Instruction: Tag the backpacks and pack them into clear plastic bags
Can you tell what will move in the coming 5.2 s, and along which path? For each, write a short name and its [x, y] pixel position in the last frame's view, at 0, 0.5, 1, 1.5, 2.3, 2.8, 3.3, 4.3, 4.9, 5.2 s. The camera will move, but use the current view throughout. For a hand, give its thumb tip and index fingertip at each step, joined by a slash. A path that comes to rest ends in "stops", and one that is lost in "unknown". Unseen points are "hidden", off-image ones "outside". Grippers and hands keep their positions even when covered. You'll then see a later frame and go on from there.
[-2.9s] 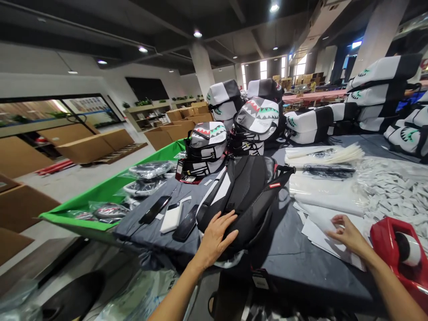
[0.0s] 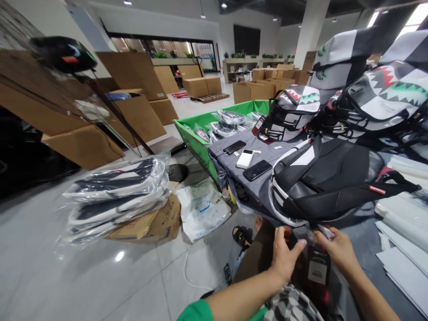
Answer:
translucent white wrapping sheet: [324, 267] [323, 266] [327, 265] [315, 272] [319, 274] [317, 271] [314, 275] [319, 277] [322, 284] [320, 273]
black hang tag with barcode: [318, 269] [317, 269] [311, 268] [307, 277] [308, 270] hidden hidden hidden hidden [308, 268]
left hand: [304, 242]/[296, 234] [304, 230]/[297, 227] unknown
right hand: [314, 231]/[313, 230] [316, 231]/[315, 233] [326, 231]/[325, 229] [313, 241]/[307, 238] [314, 234]/[310, 234] [310, 230]/[311, 234] [312, 228]/[313, 234] [314, 229]/[313, 237] [314, 235]/[312, 239] [315, 231]/[316, 237]

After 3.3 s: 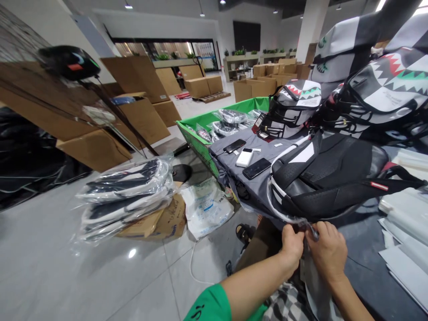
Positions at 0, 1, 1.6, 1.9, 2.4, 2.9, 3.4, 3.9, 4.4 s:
translucent white wrapping sheet: [311, 272] [316, 274] [317, 279] [317, 270] [323, 266] [339, 278] [346, 288] [342, 289] [337, 283]
black hang tag with barcode: hidden hidden hidden [308, 265] [318, 270] [325, 275] [330, 285] [327, 283] [322, 276]
strip of clear tape: hidden hidden hidden hidden hidden hidden outside [345, 257] [322, 239]
left hand: [304, 231]/[299, 226] [306, 226]/[310, 233] [311, 232]/[316, 238] [308, 230]/[307, 226] [317, 232]/[316, 232] [328, 237]/[318, 236] [334, 242]/[321, 241] [336, 242]/[324, 242] [333, 242]/[326, 239]
right hand: [311, 225]/[312, 232] [313, 226]/[312, 234] [313, 232]/[311, 236] [314, 229]/[315, 234] [316, 226]/[316, 233] outside outside [352, 264]/[355, 278] [331, 236]/[334, 244]

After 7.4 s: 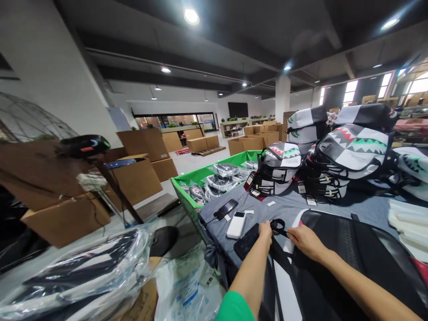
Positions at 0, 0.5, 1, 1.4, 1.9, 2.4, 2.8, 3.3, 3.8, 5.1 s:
black and white backpack: [341, 272] [348, 289] [358, 303] [376, 302] [366, 301] outside [361, 303] [359, 283] [355, 306] [354, 293]
right hand: [287, 231]/[292, 241] [307, 211]/[303, 213] unknown

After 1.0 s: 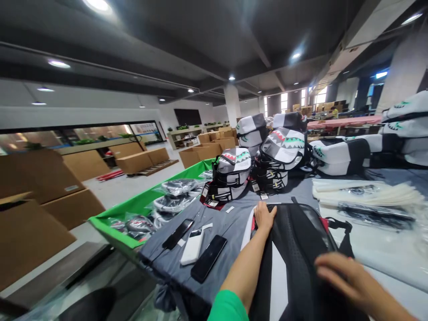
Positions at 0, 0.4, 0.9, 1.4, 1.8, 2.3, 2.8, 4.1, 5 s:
black and white backpack: [294, 266] [301, 259] [294, 262] [301, 281] [293, 265] [295, 250] [293, 272] [294, 261] [302, 287]
left hand: [274, 206]/[271, 205] [312, 224]/[315, 212] [325, 227]/[324, 220] [319, 238]/[322, 236] [282, 272]/[284, 278] [282, 216]/[276, 204] [275, 235]/[274, 220] [271, 223]/[262, 209] [279, 223]/[272, 219]

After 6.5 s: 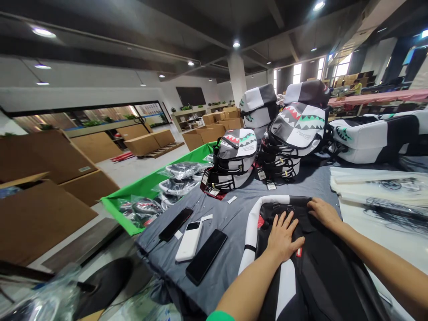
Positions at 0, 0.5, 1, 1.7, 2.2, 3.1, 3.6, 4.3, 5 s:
black and white backpack: [308, 266] [309, 277] [309, 276] [310, 273] [307, 268] [311, 265] [312, 269] [316, 276] [313, 293]
right hand: [313, 210]/[309, 209] [313, 210]/[310, 210] [313, 210]/[311, 210] [312, 212]/[310, 211] [310, 212]/[311, 208] [312, 207]/[310, 210] [309, 210]/[308, 209] [308, 245]/[299, 234] [297, 254]/[287, 244]

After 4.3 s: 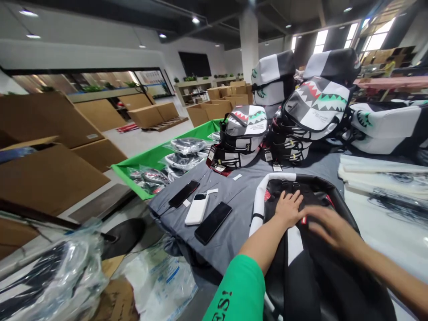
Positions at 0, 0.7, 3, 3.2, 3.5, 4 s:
black and white backpack: [311, 250] [306, 263] [305, 249] [305, 250] [306, 266] [306, 266]
large clear plastic bag: [393, 212] [393, 212] outside outside hidden outside
left hand: [308, 210]/[303, 198] [320, 319]/[306, 310] [312, 242]/[310, 217] [315, 242]/[310, 216] [326, 244]/[310, 212] [273, 225]/[277, 201]
right hand: [310, 223]/[301, 214] [298, 230]/[288, 221] [427, 211]/[426, 226] outside [323, 200]/[324, 206] [280, 228]/[284, 219]

